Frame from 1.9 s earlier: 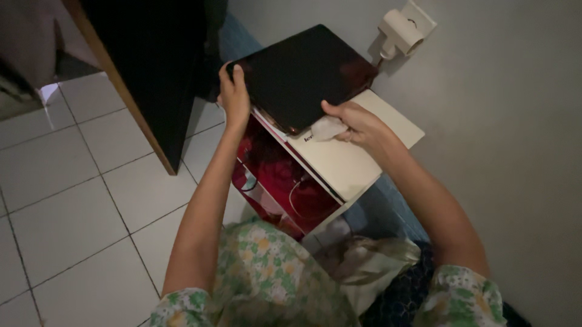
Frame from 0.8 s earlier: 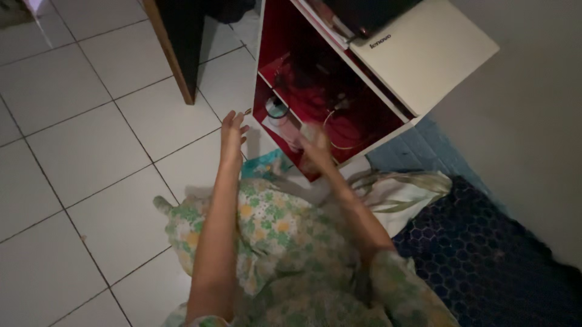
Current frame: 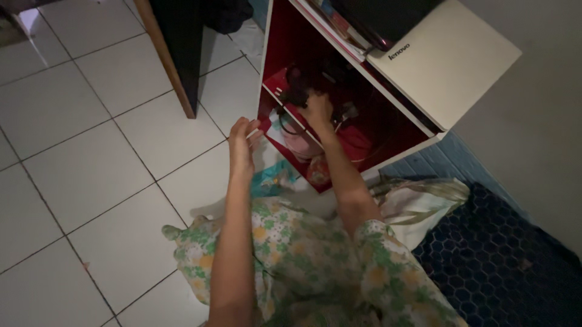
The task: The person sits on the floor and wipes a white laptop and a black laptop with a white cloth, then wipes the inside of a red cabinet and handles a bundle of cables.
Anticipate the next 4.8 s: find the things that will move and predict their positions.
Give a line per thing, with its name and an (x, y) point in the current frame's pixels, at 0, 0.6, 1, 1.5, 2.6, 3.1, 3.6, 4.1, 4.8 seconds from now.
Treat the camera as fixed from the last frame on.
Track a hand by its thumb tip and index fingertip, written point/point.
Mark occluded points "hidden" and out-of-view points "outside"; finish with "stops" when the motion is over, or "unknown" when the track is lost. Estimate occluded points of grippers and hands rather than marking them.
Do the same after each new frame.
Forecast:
bundle of cables and chargers: (305, 89) (332, 80) (332, 81) (326, 79) (303, 92) (298, 92) (292, 95) (251, 111) (224, 128)
left hand: (244, 122)/(246, 118) (247, 121)/(249, 117) (247, 119)/(251, 116) (252, 119)/(256, 116) (253, 122)/(256, 119) (254, 124)/(258, 119) (270, 133)/(273, 130) (277, 129)/(259, 120) (238, 139)/(241, 138)
right hand: (297, 110)/(308, 94) (334, 82)/(345, 77) (336, 88)/(346, 78) (330, 95)/(337, 87) (311, 113)/(319, 88) (313, 113)/(320, 93) (310, 108)/(320, 92) (276, 127)/(288, 103) (244, 166)/(245, 137)

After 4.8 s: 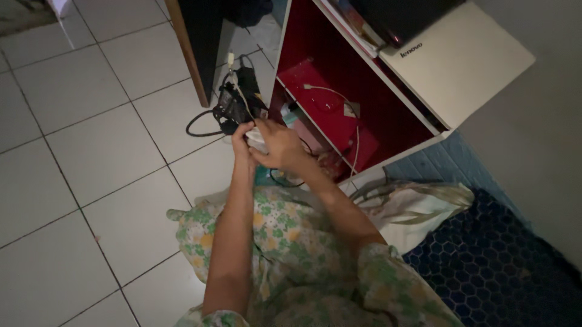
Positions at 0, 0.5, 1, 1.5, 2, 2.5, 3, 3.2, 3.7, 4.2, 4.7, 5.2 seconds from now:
white cloth: (257, 139) (263, 128) (262, 136) (275, 149) (282, 158) (346, 140) (343, 132) (316, 124) (287, 115) (277, 122) (331, 126) (362, 106)
bundle of cables and chargers: (238, 109) (241, 116) (247, 119) (256, 120) (256, 126) (254, 128) (249, 129) (248, 129) (246, 128) (240, 130) stops
left hand: (249, 124)/(253, 124) (253, 127)/(260, 123) (260, 123)/(263, 120) (268, 134)/(270, 128) (259, 129)/(268, 127) (257, 127)/(264, 125) (258, 128)/(262, 124) (261, 128)/(262, 120) (260, 119)/(258, 116) (252, 124)/(252, 122) (248, 124)/(243, 119) (249, 125)/(245, 120)
right hand: (254, 149)/(257, 120) (271, 127)/(278, 113) (275, 136)/(264, 122) (287, 151)/(282, 141) (300, 157)/(295, 151) (350, 133)/(368, 130) (344, 125)/(350, 125) (321, 120)/(321, 111) (275, 127)/(267, 118) (276, 136)/(258, 123) (342, 121)/(341, 118) (363, 89)/(369, 89)

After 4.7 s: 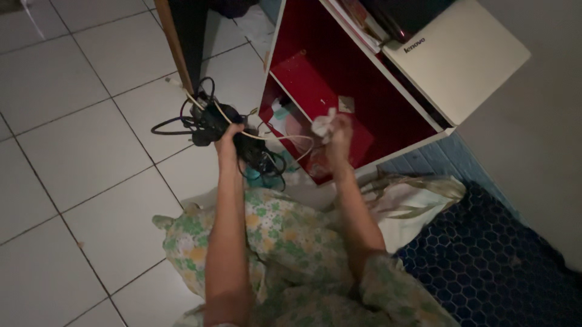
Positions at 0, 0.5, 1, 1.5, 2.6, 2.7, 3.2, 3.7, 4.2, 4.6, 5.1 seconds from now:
white cloth: (324, 125) (353, 103) (329, 119) (292, 143) (344, 119) (329, 106) (327, 134) (326, 123) (313, 101) (347, 147) (341, 140)
bundle of cables and chargers: (227, 132) (227, 131) (227, 128) (233, 126) (224, 135) (224, 135) (225, 136) (230, 136) (242, 137) (248, 137) (247, 137)
red tape roll: hidden hidden hidden (271, 122) (250, 128) (250, 128) (251, 130) (255, 129) (268, 135) (275, 137) (277, 135)
left hand: (240, 124)/(234, 119) (240, 126)/(236, 120) (240, 124)/(240, 121) (256, 132)/(250, 120) (244, 128)/(230, 118) (244, 128)/(230, 119) (245, 129)/(233, 120) (249, 127)/(240, 120) (261, 133)/(256, 128) (267, 137)/(262, 133) (269, 134)/(262, 127)
right hand: (336, 120)/(335, 117) (354, 86)/(361, 87) (345, 75)/(340, 81) (287, 121)/(288, 114) (324, 125)/(329, 118) (316, 111)/(320, 101) (306, 150)/(308, 134) (300, 134)/(316, 118) (289, 122)/(306, 100) (316, 156)/(325, 150) (303, 154)/(328, 143)

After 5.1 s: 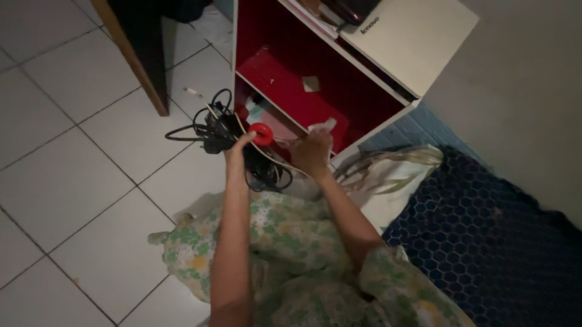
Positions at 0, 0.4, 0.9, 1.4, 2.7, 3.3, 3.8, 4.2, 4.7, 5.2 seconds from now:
white cloth: (323, 128) (341, 120) (340, 123) (293, 86) (317, 75) (289, 62) (264, 51) (292, 64) (283, 68) (307, 95)
bundle of cables and chargers: (232, 141) (234, 136) (236, 129) (235, 126) (222, 127) (223, 126) (220, 125) (218, 133) (213, 135) (210, 137)
red tape roll: (260, 134) (261, 131) (264, 125) (262, 123) (249, 120) (249, 118) (247, 117) (243, 125) (241, 127) (237, 129)
left hand: (252, 134)/(245, 129) (254, 130)/(249, 125) (256, 126)/(249, 119) (254, 121)/(248, 117) (241, 120)/(233, 115) (241, 120)/(235, 117) (238, 118)/(230, 112) (236, 125)/(228, 120) (233, 126)/(225, 122) (231, 129)/(221, 122)
right hand: (288, 148)/(311, 133) (316, 106)/(334, 113) (316, 114)/(342, 113) (286, 91)/(292, 87) (313, 73)/(318, 65) (298, 50)/(297, 43) (275, 72)/(261, 54) (299, 79)/(292, 62) (290, 84)/(285, 64) (306, 104)/(312, 84)

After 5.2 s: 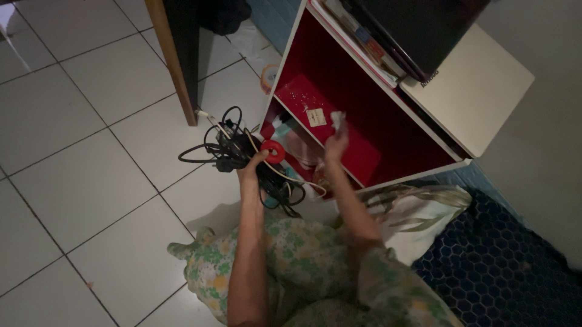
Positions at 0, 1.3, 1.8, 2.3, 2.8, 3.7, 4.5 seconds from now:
white cloth: (338, 121) (316, 104) (335, 105) (331, 120) (336, 109) (313, 104) (294, 89)
right hand: (336, 130)/(345, 111) (307, 108)/(315, 114) (339, 106)/(338, 105) (336, 115)/(336, 114) (339, 111)/(337, 114) (302, 104)/(301, 98) (282, 107)/(278, 89)

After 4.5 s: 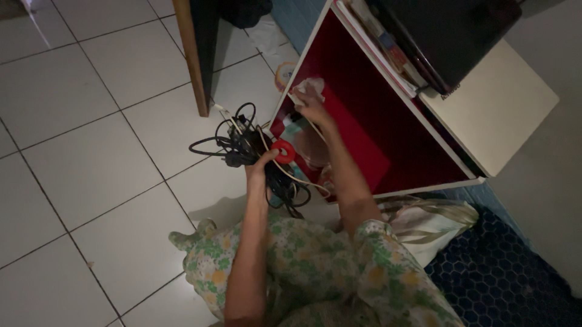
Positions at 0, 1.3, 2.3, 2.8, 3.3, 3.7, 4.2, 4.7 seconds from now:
white cloth: (310, 90) (308, 103) (312, 95) (297, 95) (334, 106) (328, 99) (332, 76) (335, 66)
red tape roll: (283, 152) (281, 152) (280, 150) (279, 151) (278, 150) (277, 149) (277, 145) (274, 142)
left hand: (276, 152)/(268, 144) (273, 151)/(265, 144) (272, 150)/(265, 144) (272, 150)/(264, 143) (271, 149)/(263, 142) (270, 149)/(262, 143) (269, 145)/(261, 139) (266, 142)/(255, 135)
right hand: (296, 107)/(294, 88) (320, 96)/(320, 89) (315, 102)/(309, 95) (299, 107)/(290, 99) (327, 109)/(326, 97) (327, 114)/(322, 94) (329, 79)/(329, 71) (326, 72)/(324, 56)

